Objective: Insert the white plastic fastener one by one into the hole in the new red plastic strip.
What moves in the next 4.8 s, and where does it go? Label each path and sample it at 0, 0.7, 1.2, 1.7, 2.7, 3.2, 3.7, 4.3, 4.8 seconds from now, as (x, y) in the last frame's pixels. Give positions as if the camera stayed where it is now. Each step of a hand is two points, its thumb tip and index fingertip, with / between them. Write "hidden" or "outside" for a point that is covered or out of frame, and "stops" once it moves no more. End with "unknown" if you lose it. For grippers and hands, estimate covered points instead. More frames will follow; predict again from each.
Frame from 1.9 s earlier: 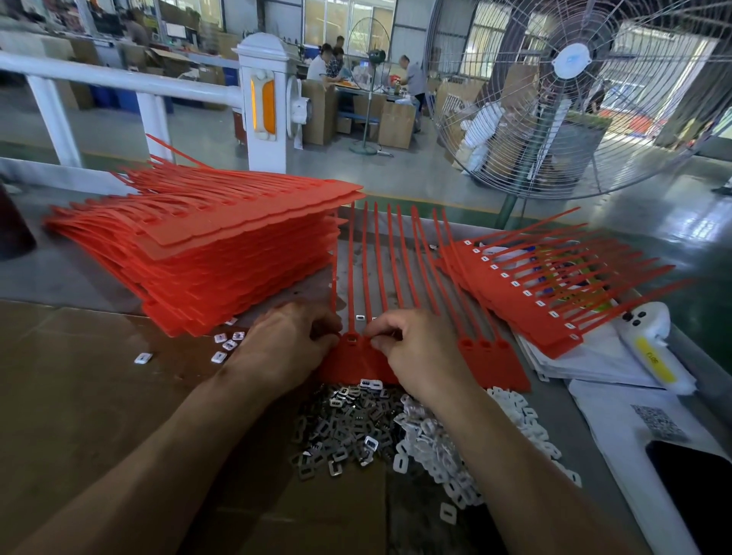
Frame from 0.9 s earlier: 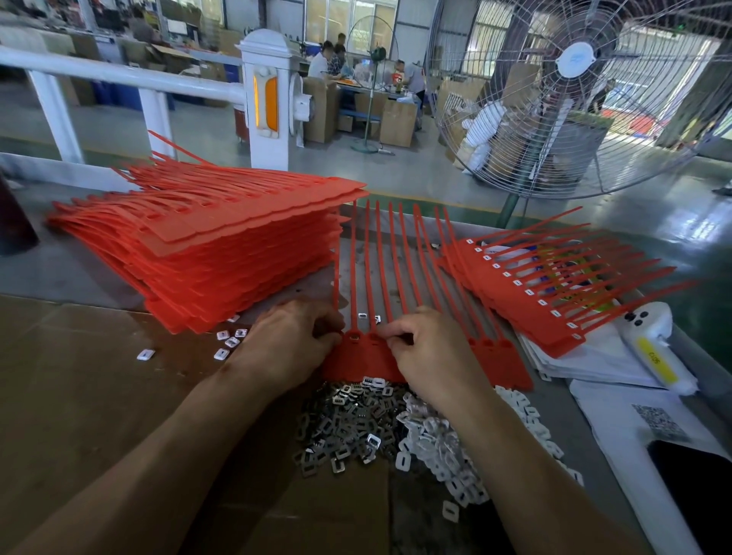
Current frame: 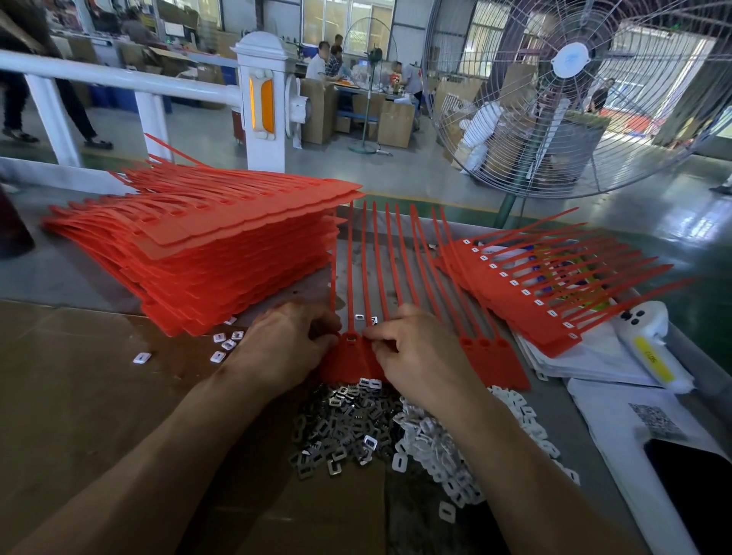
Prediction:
small metal fastener: hidden hidden hidden hidden hidden hidden hidden (377, 389) (407, 328)
right hand: (372, 335)/(359, 325) (380, 340)/(360, 327) (388, 338)/(369, 323) (378, 342)/(365, 331) (375, 353)/(366, 329) (382, 342)/(369, 327) (378, 368)/(377, 368) (376, 385)/(373, 386) (408, 323)/(404, 328)

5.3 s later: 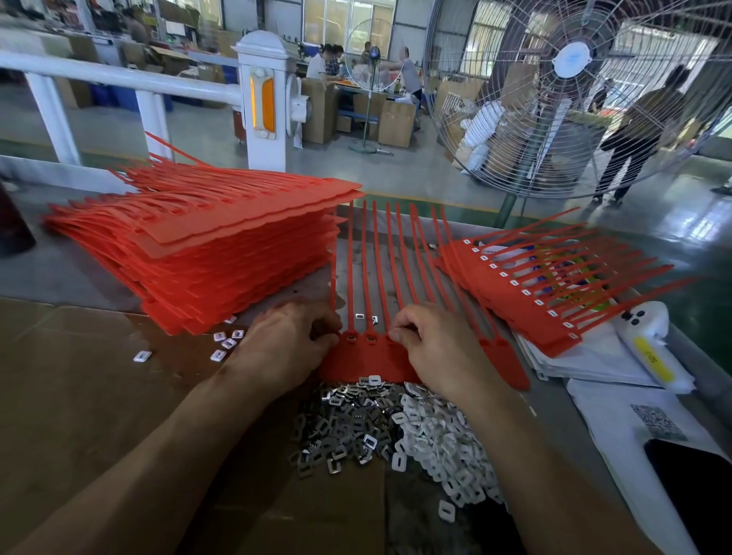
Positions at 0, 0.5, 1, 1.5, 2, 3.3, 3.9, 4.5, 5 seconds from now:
small metal fastener: hidden hidden hidden (377, 398) (372, 383) (409, 336) (412, 337) hidden hidden
right hand: (391, 328)/(391, 335) (387, 328)/(388, 334) (407, 330)/(393, 329) (372, 410)/(373, 390) (373, 380)/(371, 386) (429, 338)/(416, 344) (420, 330)/(409, 331) (371, 402)/(375, 390) (376, 398)/(377, 395)

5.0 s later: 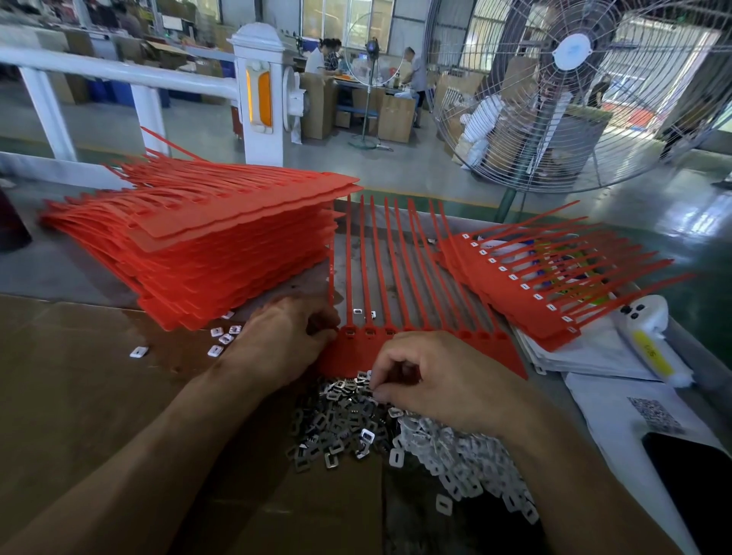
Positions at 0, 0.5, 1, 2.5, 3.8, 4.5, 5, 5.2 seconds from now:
small metal fastener: (373, 392) (371, 373) (376, 369) (427, 331) (431, 334) hidden hidden hidden
small metal fastener: hidden hidden hidden hidden hidden hidden (379, 388) (385, 366)
right hand: (373, 392)/(374, 389) (374, 373)/(376, 376) (377, 374)/(375, 364) (430, 327)/(429, 333) (441, 322)/(433, 323) (403, 344)/(400, 343) (375, 392)/(376, 386) (384, 365)/(385, 368)

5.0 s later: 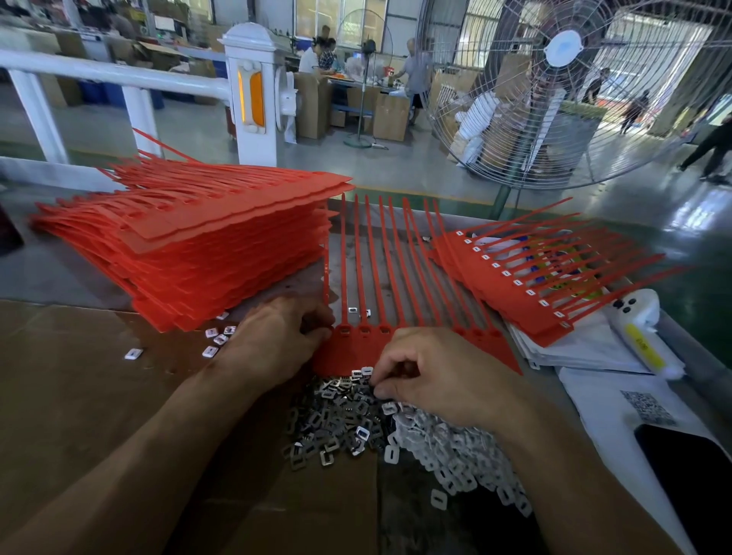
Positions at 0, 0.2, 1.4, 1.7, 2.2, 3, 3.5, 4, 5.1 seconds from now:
small metal fastener: (374, 387) (380, 364) (440, 331) (442, 328) (440, 328) hidden hidden hidden hidden
small metal fastener: hidden hidden hidden hidden hidden (359, 388) (361, 369) (446, 306) (456, 328)
right hand: (370, 390)/(371, 385) (379, 364)/(380, 366) (442, 325)/(440, 329) (445, 321)/(441, 324) (445, 319)/(441, 319) (357, 393)/(356, 386) (361, 368)/(365, 370) (451, 307)/(446, 310) (465, 324)/(457, 334)

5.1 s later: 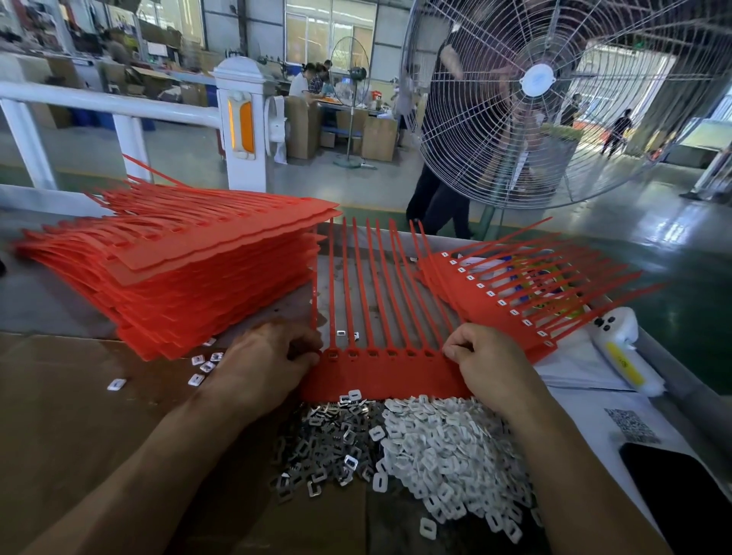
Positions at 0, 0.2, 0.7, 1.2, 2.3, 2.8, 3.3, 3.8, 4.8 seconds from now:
small metal fastener: hidden hidden hidden hidden hidden hidden hidden (353, 410) (353, 392)
right hand: (452, 345)/(444, 355) (451, 345)/(445, 354) (447, 346)/(443, 353) (445, 346)/(443, 348) (453, 342)/(446, 343) (446, 342)/(447, 345) (464, 317)/(452, 316) (351, 418)/(345, 404) (360, 389)/(343, 387)

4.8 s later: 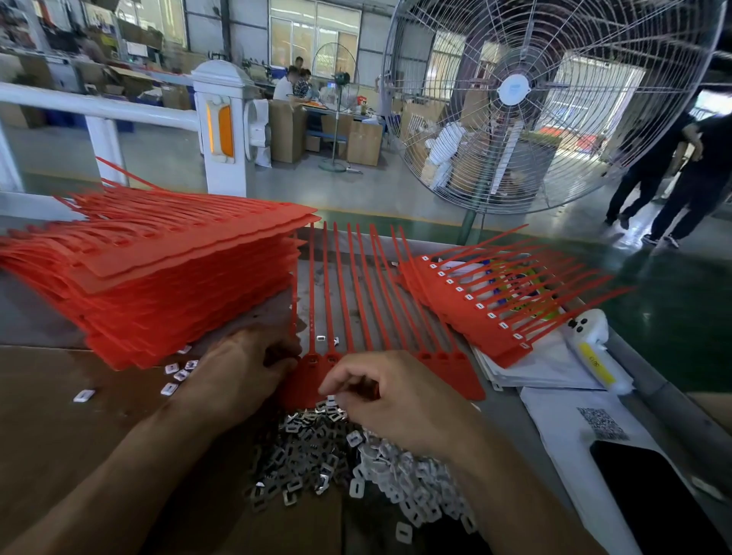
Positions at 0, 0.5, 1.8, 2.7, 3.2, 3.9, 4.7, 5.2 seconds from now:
small metal fastener: (331, 397) (359, 360) (440, 351) (442, 350) hidden hidden hidden hidden
small metal fastener: hidden hidden hidden hidden hidden (329, 404) (450, 334) (463, 349)
right hand: (338, 394)/(321, 392) (364, 364)/(355, 353) (447, 349)/(438, 356) (444, 344)/(440, 344) (379, 364)/(377, 365) (332, 404)/(332, 406) (452, 340)/(449, 329) (466, 343)/(460, 343)

